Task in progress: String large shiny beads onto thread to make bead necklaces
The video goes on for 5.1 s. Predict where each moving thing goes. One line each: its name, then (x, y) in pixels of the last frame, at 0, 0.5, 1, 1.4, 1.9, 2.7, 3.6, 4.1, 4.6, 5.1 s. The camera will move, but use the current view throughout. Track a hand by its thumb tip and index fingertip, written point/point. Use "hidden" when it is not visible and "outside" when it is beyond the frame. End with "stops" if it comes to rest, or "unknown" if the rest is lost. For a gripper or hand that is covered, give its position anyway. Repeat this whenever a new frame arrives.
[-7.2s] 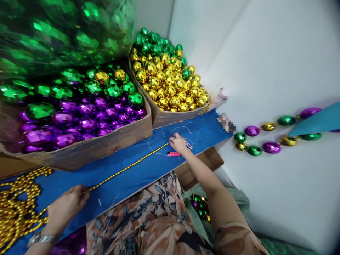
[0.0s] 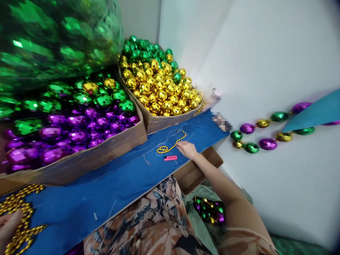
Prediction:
short gold bead strand on thread: (166, 151) (161, 152) (161, 151) (162, 152) (161, 153) (168, 149) (168, 150) (171, 151) (162, 154) (148, 160)
pink thread snips: (184, 147) (186, 147) (153, 161) (130, 182) (129, 188) (131, 178) (201, 171) (190, 174) (187, 151) (190, 153)
right hand: (178, 145)/(178, 143) (187, 148)/(185, 147) (154, 164)/(152, 159) (130, 185)/(131, 179) (129, 189)/(131, 187) (135, 178)/(133, 176) (202, 174)/(200, 169) (192, 175)/(189, 171) (187, 153)/(186, 149) (187, 142)/(186, 143)

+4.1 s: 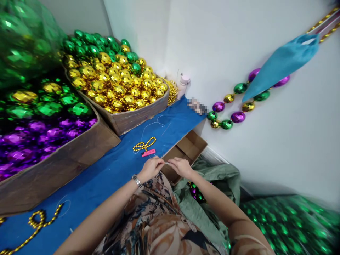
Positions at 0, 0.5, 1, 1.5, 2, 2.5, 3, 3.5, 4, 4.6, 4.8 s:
short gold bead strand on thread: (144, 146) (130, 152) (108, 161) (88, 171) (83, 175) stops
pink thread snips: (169, 164) (165, 143) (168, 144) stops
long beading needle: hidden hidden hidden (117, 167) (110, 178) (110, 180) (110, 181) (112, 180) stops
right hand: (170, 164)/(169, 162) (165, 145)/(164, 141) (164, 134)/(164, 135) (124, 168)/(120, 168) (116, 179)/(111, 179) (109, 176)/(108, 180) (114, 178)/(108, 174) (117, 183)/(115, 182) stops

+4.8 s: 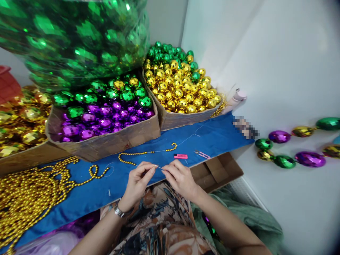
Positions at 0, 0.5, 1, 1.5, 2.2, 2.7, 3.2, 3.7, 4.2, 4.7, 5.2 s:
short gold bead strand on thread: (138, 154) (138, 154) (138, 155) (138, 153) (138, 154) (138, 154) (138, 154) (138, 154) (139, 154) (167, 148) (181, 121)
long beading needle: (160, 168) (160, 169) (157, 175) (160, 188) (161, 188) (161, 187) (162, 181) (164, 184) (172, 171) (186, 114) (161, 118)
left hand: (155, 170)/(158, 169) (155, 170)/(157, 167) (149, 160)/(150, 161) (145, 161)/(146, 160) (145, 164)/(147, 161) (145, 164)/(147, 165) (143, 166)/(146, 164) (145, 168)/(146, 165) (142, 171)/(142, 172) (137, 176)/(142, 175) (156, 147)/(163, 145)
right hand: (165, 172)/(161, 169) (163, 173)/(160, 170) (158, 175)/(153, 165) (151, 175)/(142, 168) (152, 176)/(143, 170) (151, 175)/(143, 169) (150, 173)/(143, 167) (151, 173)/(144, 168) (160, 159)/(155, 155) (180, 102)/(178, 107) unknown

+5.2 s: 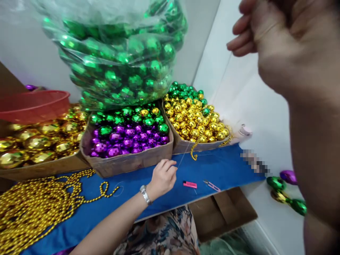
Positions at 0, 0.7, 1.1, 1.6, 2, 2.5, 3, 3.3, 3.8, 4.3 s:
short gold bead strand on thread: (194, 149) (176, 166) stops
long beading needle: (182, 147) (151, 149) (149, 162) (151, 174) (151, 175) (152, 180) (151, 182) (150, 183) (139, 175) (123, 182)
large purple faceted bead: hidden hidden hidden (134, 158) (135, 159) (139, 170) (137, 174) (141, 176) (145, 181) (134, 187)
left hand: (174, 172)/(180, 171) (133, 146)/(132, 142) unknown
right hand: outside/(243, 14) (163, 159)/(158, 160) (167, 176)/(161, 175) (165, 185)/(159, 184) (162, 185)/(157, 183) (160, 185)/(154, 185) (157, 186)/(152, 187) (155, 185)/(150, 188) (151, 187)/(149, 191) (144, 190)/(140, 196)

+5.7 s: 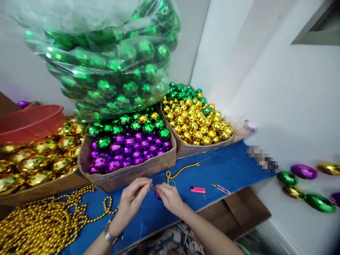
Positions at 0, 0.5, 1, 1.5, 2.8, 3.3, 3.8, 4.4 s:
short gold bead strand on thread: (180, 171) (180, 171) (180, 171) (172, 177) (182, 187) (178, 165) (171, 179) (176, 173)
long beading needle: (154, 187) (170, 175) (168, 154) (184, 118) hidden hidden hidden hidden
large purple faceted bead: (158, 194) (159, 182) (171, 179) (171, 165) (206, 141) (216, 114) (158, 192) hidden
small gold spacer bead: (151, 185) (158, 175) (166, 166) (174, 157) hidden (246, 98) (152, 195) (144, 196)
left hand: (147, 187)/(150, 182) (166, 186)/(163, 174) (179, 181)/(175, 172) (174, 166)/(174, 157) (203, 154)/(203, 155) (197, 137)/(200, 135) (150, 195)/(150, 199) (179, 175)/(178, 175)
right hand: (157, 188)/(153, 191) (177, 176)/(169, 176) (184, 172)/(176, 169) (184, 131)/(175, 134) outside/(335, 10) unknown

